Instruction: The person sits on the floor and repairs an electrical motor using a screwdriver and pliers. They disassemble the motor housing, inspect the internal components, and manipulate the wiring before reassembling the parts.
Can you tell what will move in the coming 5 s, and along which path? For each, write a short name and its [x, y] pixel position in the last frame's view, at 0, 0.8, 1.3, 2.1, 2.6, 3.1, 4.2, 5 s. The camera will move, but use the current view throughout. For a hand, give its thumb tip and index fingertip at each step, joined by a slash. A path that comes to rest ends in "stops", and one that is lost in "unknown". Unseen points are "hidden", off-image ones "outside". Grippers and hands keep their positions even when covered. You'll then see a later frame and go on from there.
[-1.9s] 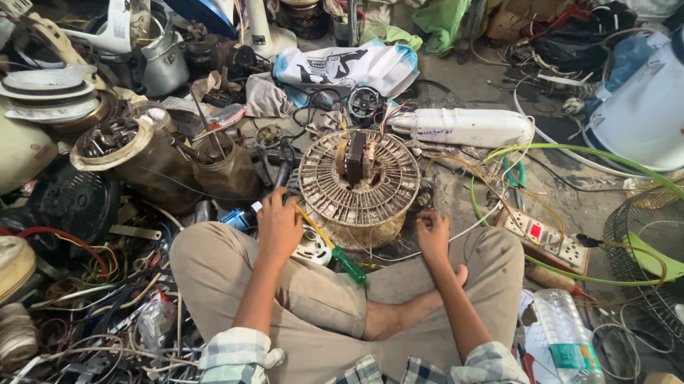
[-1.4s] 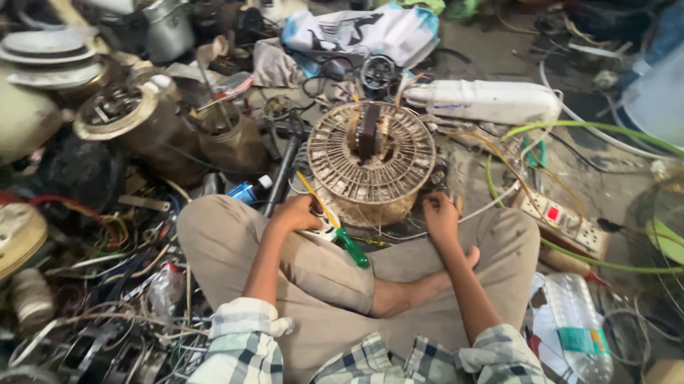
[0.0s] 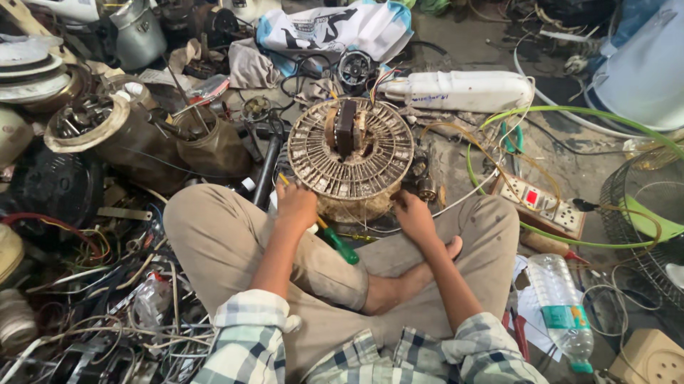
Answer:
white round motor end cover: [280, 198] [303, 218] [303, 218] [303, 218] [284, 198] [260, 171] [272, 154] [283, 153]
left hand: [313, 208]/[311, 199] [365, 225]/[364, 230] [351, 175]/[348, 168] [301, 185]/[294, 185] [315, 205]/[290, 196] [261, 153]/[252, 151] [250, 146]/[251, 153] [322, 140]/[286, 129]
right hand: [396, 203]/[394, 197] [372, 226]/[369, 214] [414, 163]/[410, 160] [389, 214]/[388, 210] [386, 233]/[390, 216] [382, 238]/[386, 223] [381, 240]/[383, 232] [382, 241]/[381, 230]

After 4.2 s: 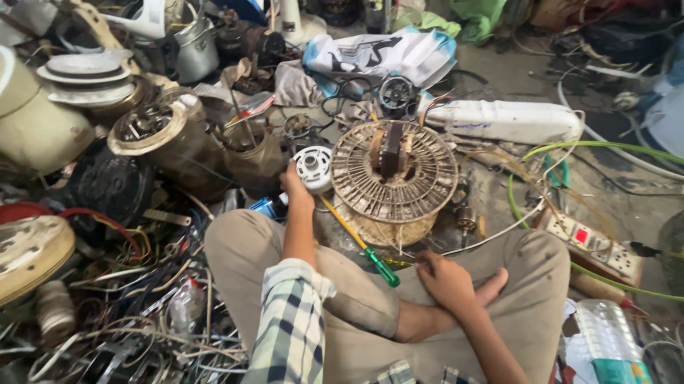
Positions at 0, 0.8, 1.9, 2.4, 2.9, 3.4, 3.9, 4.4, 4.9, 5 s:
motor stator with coloured leads: [391, 148] [391, 148] [401, 141] [409, 153] [412, 148] [412, 148] [412, 148] [404, 144] stops
yellow twin test wire: [518, 173] [518, 173] [518, 173] [518, 173] [518, 173] [518, 173] [518, 173] [518, 173] [540, 185] [559, 218]
left hand: [292, 160]/[291, 166] [369, 160]/[334, 147] [399, 166]/[380, 109] [472, 125]/[463, 135] [464, 137]/[463, 136] [449, 93]/[449, 102] [458, 102]/[455, 100] [425, 145]/[421, 132] [381, 214]/[382, 214] [407, 230]/[414, 232]
right hand: [418, 267]/[420, 258] [419, 268]/[418, 256] [427, 268]/[428, 261] [490, 159]/[495, 152] [480, 153]/[481, 152] [492, 135]/[493, 143] [490, 136]/[501, 132] [479, 259]/[489, 247] [527, 186]/[529, 185] [546, 232]/[552, 225]

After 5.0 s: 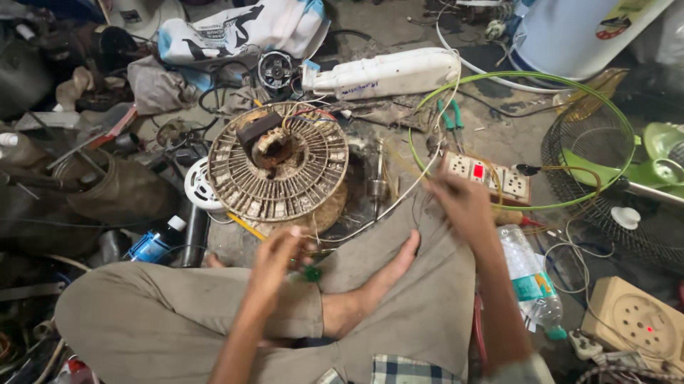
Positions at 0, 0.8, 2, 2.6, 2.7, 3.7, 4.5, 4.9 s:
yellow twin test wire: [422, 181] [450, 305] [345, 174] [212, 245] [217, 239] hidden hidden hidden
left hand: [296, 235]/[307, 234] [304, 299]/[318, 284] [367, 183]/[381, 189] [184, 253]/[199, 263] [191, 249]/[201, 262] [297, 252]/[306, 261] [322, 265]/[325, 276] [326, 264]/[329, 275]
right hand: [429, 192]/[433, 182] [574, 200]/[592, 195] [350, 247]/[355, 238] [519, 163]/[526, 159] [510, 166]/[514, 159] [391, 257]/[386, 244] [345, 258]/[338, 248] [347, 259]/[338, 250]

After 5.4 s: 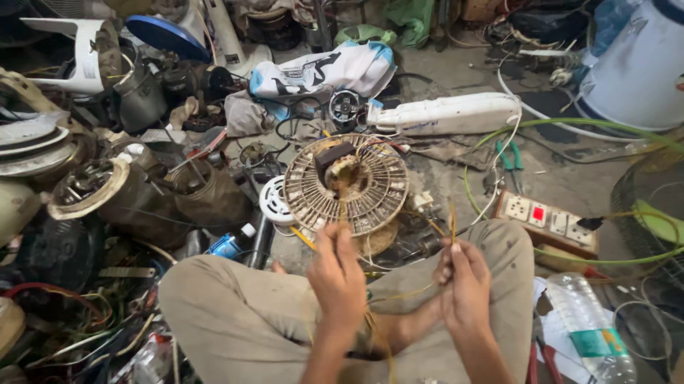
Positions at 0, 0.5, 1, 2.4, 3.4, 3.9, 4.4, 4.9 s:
yellow twin test wire: [401, 297] [394, 277] [389, 275] [394, 264] stops
left hand: [345, 236]/[347, 232] [341, 127]/[340, 129] [356, 126]/[348, 131] [386, 116]/[373, 125] [393, 123]/[379, 133] [395, 118]/[382, 124] stops
right hand: [455, 244]/[447, 242] [480, 163]/[480, 158] [448, 174]/[448, 171] [444, 176]/[446, 171] [442, 176]/[444, 171] [440, 174]/[442, 170] stops

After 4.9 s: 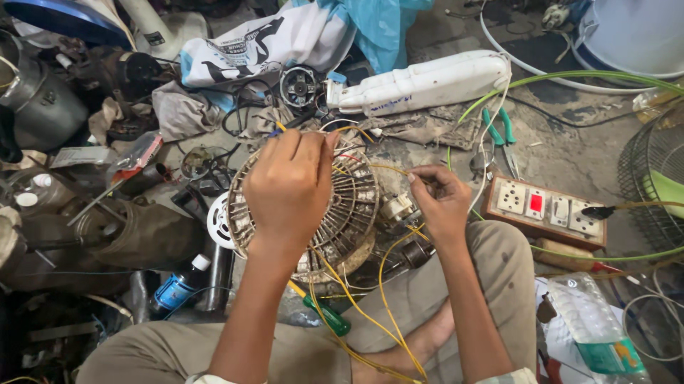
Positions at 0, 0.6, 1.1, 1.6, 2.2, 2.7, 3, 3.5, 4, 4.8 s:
yellow twin test wire: [369, 318] [369, 314] [373, 328] [378, 334] [375, 334] [378, 334] [384, 329] [388, 320] [388, 320] [398, 312]
left hand: [336, 135]/[318, 149] [336, 133]/[319, 145] [322, 166]/[306, 178] [316, 191]/[304, 203] [314, 193]/[302, 205] [289, 219]/[280, 224] [294, 219]/[288, 225] [309, 210]/[303, 214] [312, 215]/[302, 220] [299, 218]/[302, 221]

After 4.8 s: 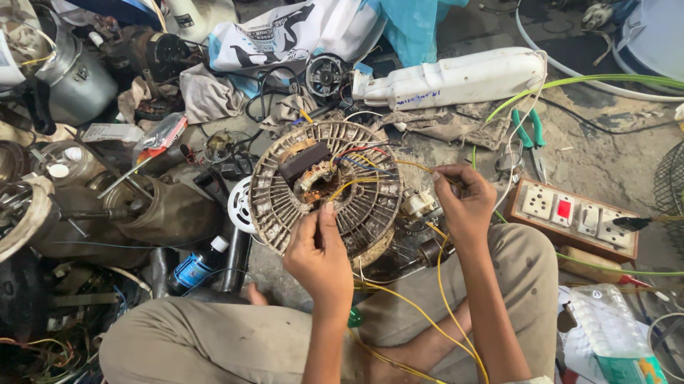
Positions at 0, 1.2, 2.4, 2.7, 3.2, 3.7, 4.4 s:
yellow twin test wire: [417, 309] [423, 308] [423, 309] [396, 315] [400, 305] stops
left hand: [326, 207]/[327, 210] [332, 200]/[333, 201] [326, 207]/[327, 210] [289, 212]/[288, 213] [339, 156]/[332, 165] [338, 155]/[330, 165] [338, 149]/[330, 156]

